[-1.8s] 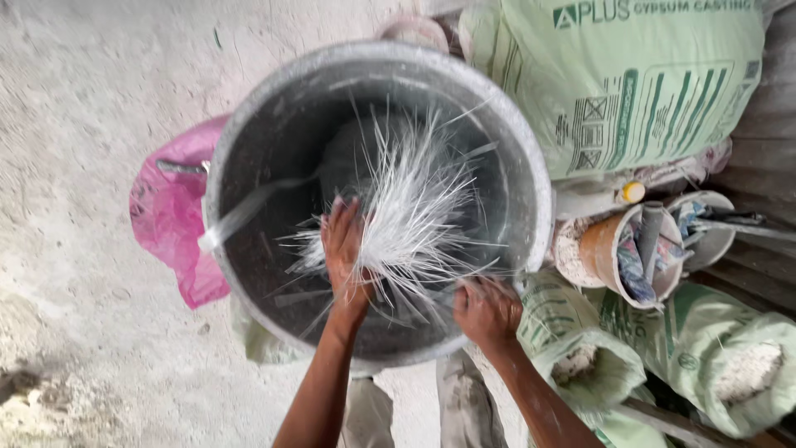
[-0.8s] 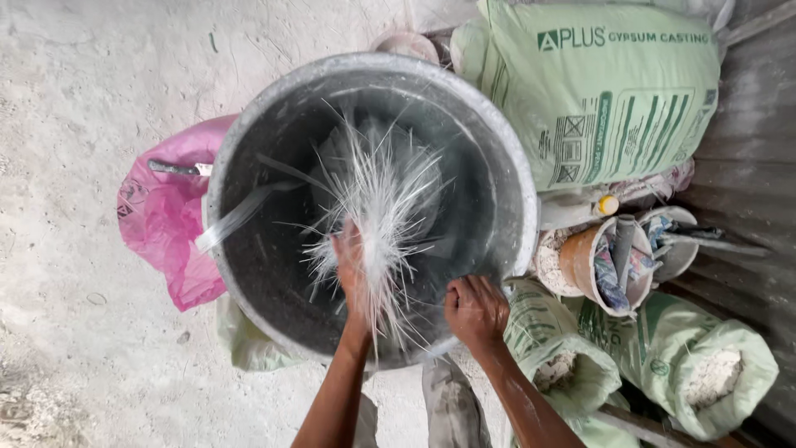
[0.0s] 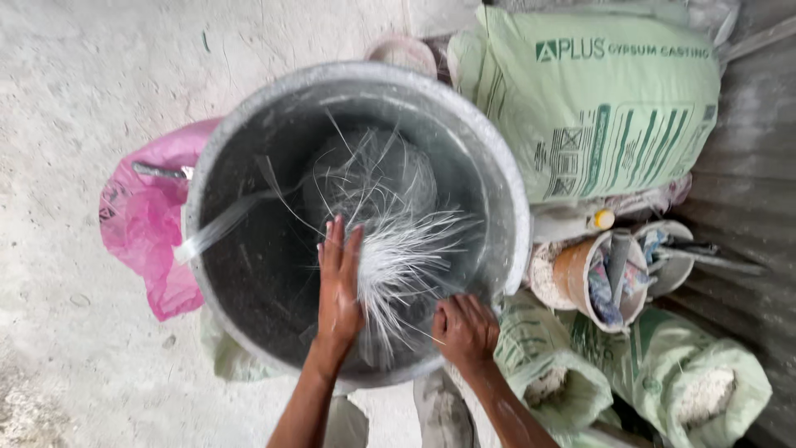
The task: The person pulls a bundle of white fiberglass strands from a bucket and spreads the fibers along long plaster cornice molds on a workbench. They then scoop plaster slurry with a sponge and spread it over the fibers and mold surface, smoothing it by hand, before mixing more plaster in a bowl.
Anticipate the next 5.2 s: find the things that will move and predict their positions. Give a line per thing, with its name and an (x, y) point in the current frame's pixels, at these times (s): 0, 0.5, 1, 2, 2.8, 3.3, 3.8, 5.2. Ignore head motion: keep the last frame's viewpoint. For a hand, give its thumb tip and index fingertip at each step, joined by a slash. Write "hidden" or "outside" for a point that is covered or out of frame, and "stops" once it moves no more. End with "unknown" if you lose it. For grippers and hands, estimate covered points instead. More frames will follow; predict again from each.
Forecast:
bundle of white fiberglass strands: (392, 259) (385, 254) (386, 262) (384, 212) (396, 273) (488, 355) (562, 285) outside
left hand: (349, 268)/(351, 227) (378, 270)/(363, 223) (372, 239)/(356, 213) (382, 213)/(373, 197) (392, 267)/(395, 245) (562, 376)/(577, 387) outside/(587, 328) outside
right hand: (445, 305)/(444, 309) (451, 309)/(448, 313) (466, 322)/(463, 323) (494, 363)/(487, 363) (387, 327)/(339, 257) (449, 332)/(464, 249) (518, 247)/(521, 216) outside

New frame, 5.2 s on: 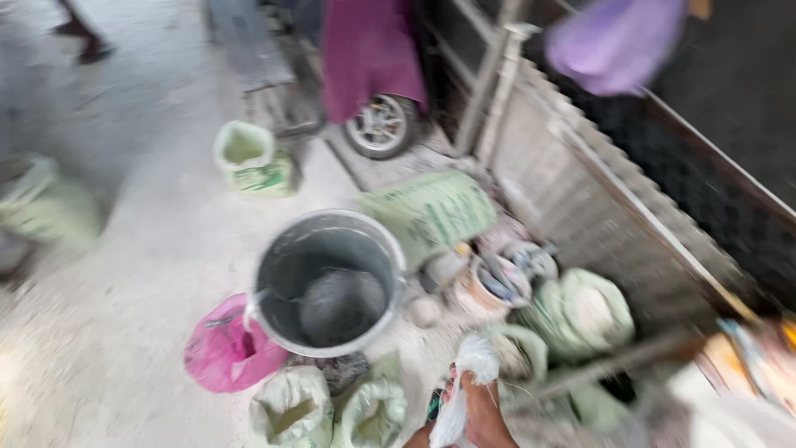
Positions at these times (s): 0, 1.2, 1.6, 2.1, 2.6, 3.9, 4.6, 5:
bundle of white fiberglass strands: (468, 380) outside outside outside outside outside outside outside
left hand: (463, 412)/(463, 408) outside outside outside outside outside outside outside
right hand: (464, 374)/(466, 360) outside outside outside outside unknown

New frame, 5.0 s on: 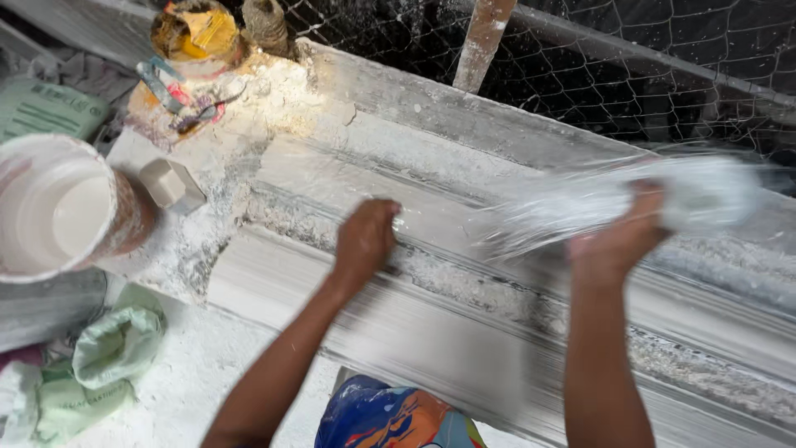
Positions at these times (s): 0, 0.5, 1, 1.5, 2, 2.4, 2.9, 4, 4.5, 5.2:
bundle of white fiberglass strands: (641, 193) (564, 223) (556, 229) (682, 249) outside outside (760, 267) (777, 304) (768, 328) outside
left hand: (391, 214)/(394, 211) (446, 249)/(451, 253) (425, 229)/(442, 216) (423, 218)/(421, 203) (429, 227)/(412, 211) (475, 251)/(482, 248) (570, 298)/(580, 292) (636, 331)/(635, 329) (644, 339)/(648, 336) (730, 366)/(730, 360)
right hand: (660, 207)/(644, 198) (587, 218)/(610, 210) (547, 232)/(586, 205) (694, 249)/(712, 268) outside outside/(788, 286) (769, 273)/(744, 258) outside/(788, 282) (792, 324)/(781, 308) outside

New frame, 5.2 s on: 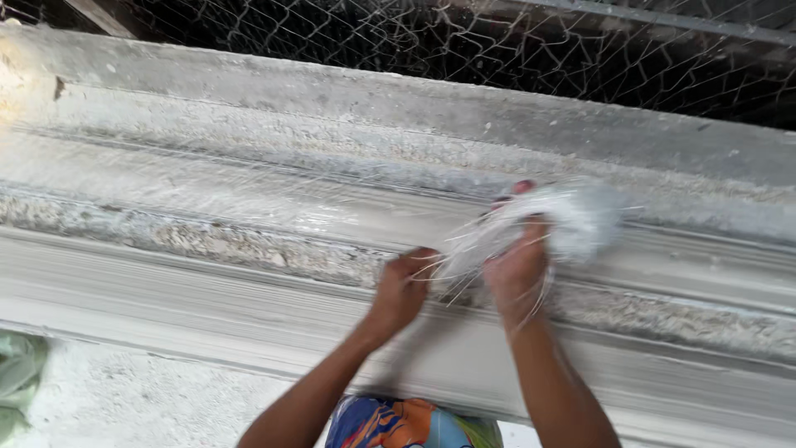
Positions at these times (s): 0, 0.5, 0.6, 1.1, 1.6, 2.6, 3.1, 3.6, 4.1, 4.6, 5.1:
bundle of white fiberglass strands: (547, 218) (553, 218) (585, 212) (570, 232) (645, 261) outside outside outside outside outside outside
left hand: (421, 261)/(427, 255) (448, 265)/(448, 256) (449, 256)/(455, 259) (467, 271)/(473, 261) (497, 282)/(493, 263) (508, 249)/(487, 246) (548, 261)/(543, 255) (612, 281)/(615, 281) (707, 325)/(705, 322) (752, 317)/(740, 299) (742, 298)/(722, 289)
right hand: (550, 210)/(540, 193) (562, 210)/(554, 194) (593, 198)/(578, 185) (583, 226)/(565, 208) (679, 249)/(652, 228) outside outside outside outside outside outside

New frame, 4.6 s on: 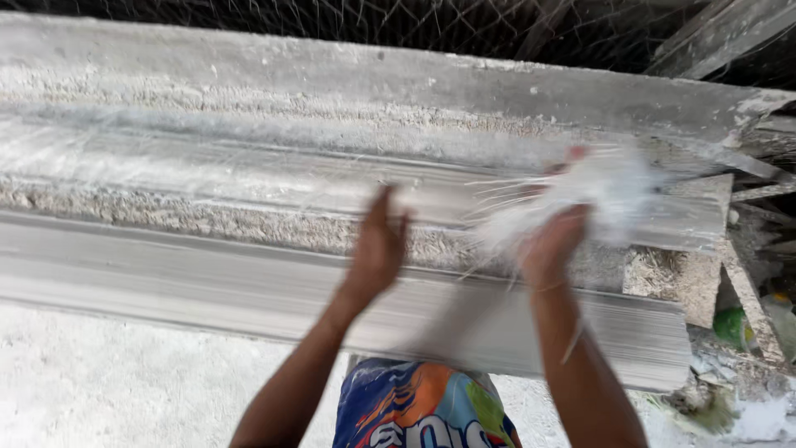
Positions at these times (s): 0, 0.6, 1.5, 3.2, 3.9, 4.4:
bundle of white fiberglass strands: (582, 193) (684, 189) outside outside outside outside
left hand: (397, 219)/(387, 203) (416, 208)/(411, 203) (488, 220)/(488, 227) (595, 228)/(589, 233) (612, 218)/(596, 208) (645, 226)/(639, 227)
right hand: (607, 184)/(597, 150) (695, 183)/(674, 148) (775, 199)/(763, 180) outside outside outside

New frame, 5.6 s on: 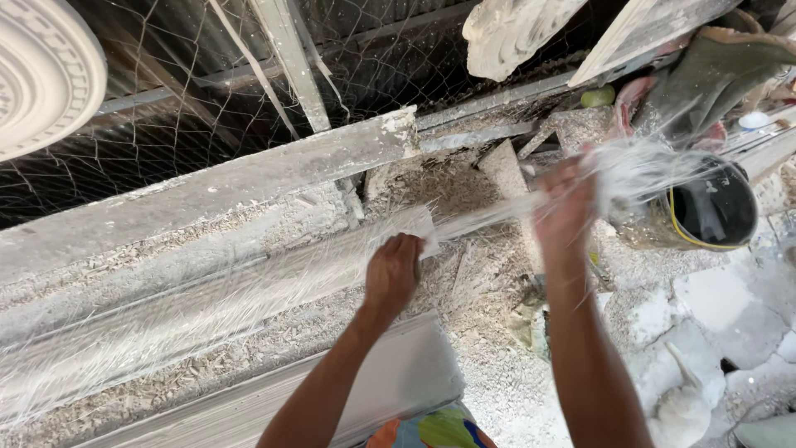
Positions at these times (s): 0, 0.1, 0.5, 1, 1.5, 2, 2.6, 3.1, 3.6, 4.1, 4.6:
bundle of white fiberglass strands: (616, 172) (682, 156) (517, 214) (696, 169) (501, 199) (430, 180) (47, 355) outside outside outside outside
left hand: (421, 246)/(418, 249) (398, 250)/(392, 247) (454, 255)/(451, 243) (390, 242)/(389, 243) (357, 269)/(341, 250) (227, 295)/(225, 300) outside outside outside outside outside
right hand: (593, 155)/(579, 152) (653, 146)/(645, 134) (505, 203)/(495, 187) (698, 148)/(677, 162) (484, 198)/(473, 194) (453, 141)/(449, 158) (32, 354)/(48, 345) (74, 293)/(81, 299) outside outside outside

